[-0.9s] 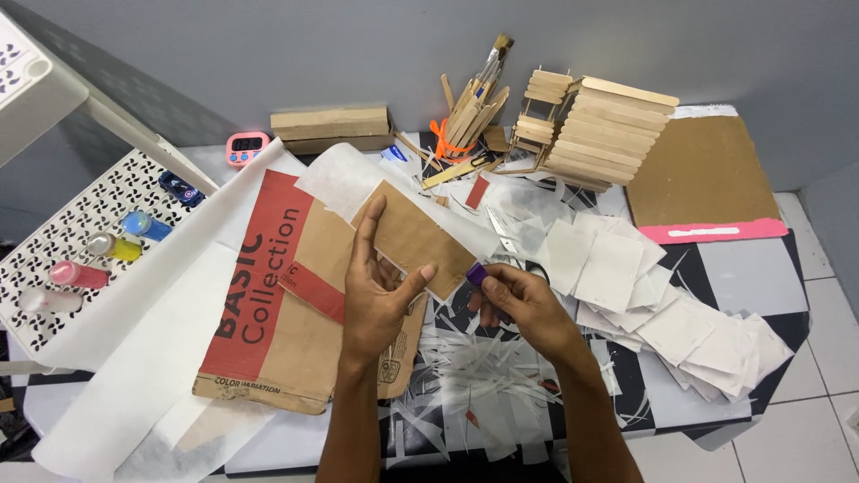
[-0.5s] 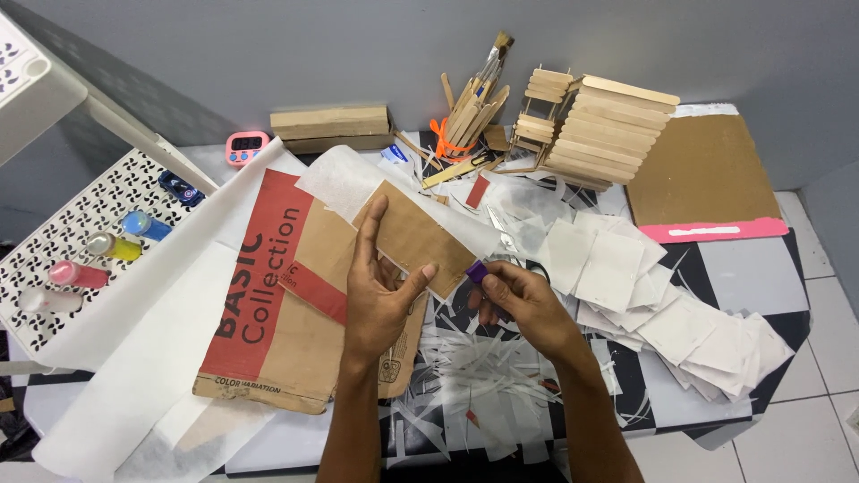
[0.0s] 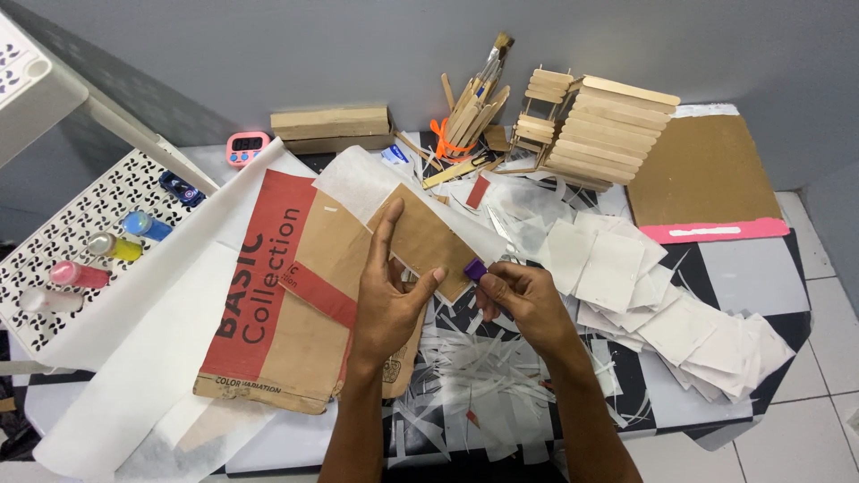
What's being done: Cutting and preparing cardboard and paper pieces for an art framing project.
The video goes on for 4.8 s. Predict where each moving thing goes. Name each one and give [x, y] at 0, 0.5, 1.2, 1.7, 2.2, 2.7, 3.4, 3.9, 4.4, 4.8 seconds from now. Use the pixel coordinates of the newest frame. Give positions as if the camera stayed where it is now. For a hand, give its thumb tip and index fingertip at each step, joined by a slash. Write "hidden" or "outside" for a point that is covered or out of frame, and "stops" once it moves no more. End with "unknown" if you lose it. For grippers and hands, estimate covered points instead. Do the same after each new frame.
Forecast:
large white paper sheet: [376, 188] [380, 186] [431, 199] [470, 199] [471, 176] [397, 203] [351, 179] [404, 186] [449, 192] [400, 230]
small brown cardboard rectangle: [425, 243] [430, 245] [431, 243] [441, 233] hidden hidden hidden hidden hidden hidden
purple stapler: [479, 272] [481, 276] [538, 248] [539, 221] [498, 259] [463, 292] [480, 301] stops
left hand: [438, 274]/[392, 207] [434, 276]/[392, 207] [438, 274]/[388, 212] [447, 262]/[394, 203] [407, 264]/[429, 235] [429, 262]/[437, 242] [395, 277]/[402, 256] [392, 273]/[388, 256] [468, 269]/[430, 216] [423, 254]/[386, 223]
right hand: [480, 274]/[473, 288] [484, 276]/[479, 290] [496, 249]/[506, 240] [473, 238]/[505, 212] [451, 233]/[442, 235] [471, 281]/[455, 274] [479, 277]/[472, 263] [506, 242]/[508, 233] [477, 227]/[478, 218] [473, 255]/[479, 247]

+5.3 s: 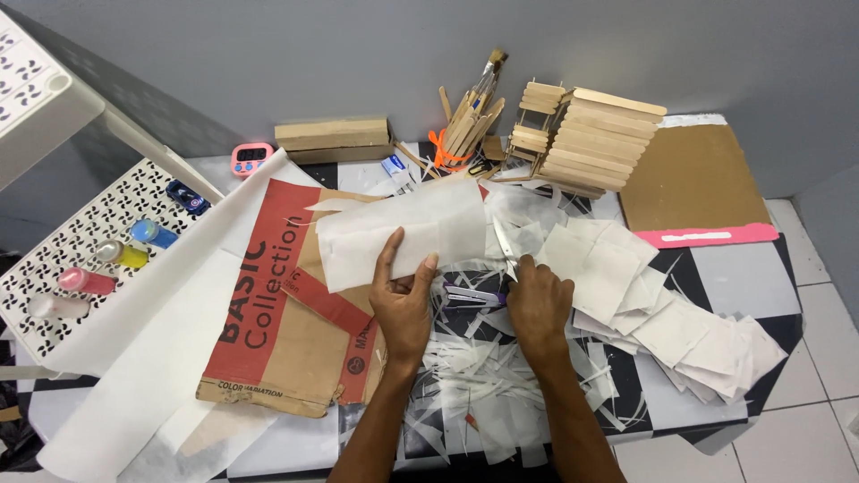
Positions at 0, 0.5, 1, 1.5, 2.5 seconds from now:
black-handled scissors: [509, 258] [502, 255] [507, 292] [462, 314] [457, 306]
left hand: [431, 259]/[393, 226] [434, 266]/[395, 233] [432, 237]/[392, 208] [435, 249]/[403, 225] [442, 259]/[414, 237]
right hand: [518, 288]/[524, 274] [503, 282]/[512, 251] [492, 329]/[482, 288] [446, 349]/[443, 321] [437, 330]/[440, 301]

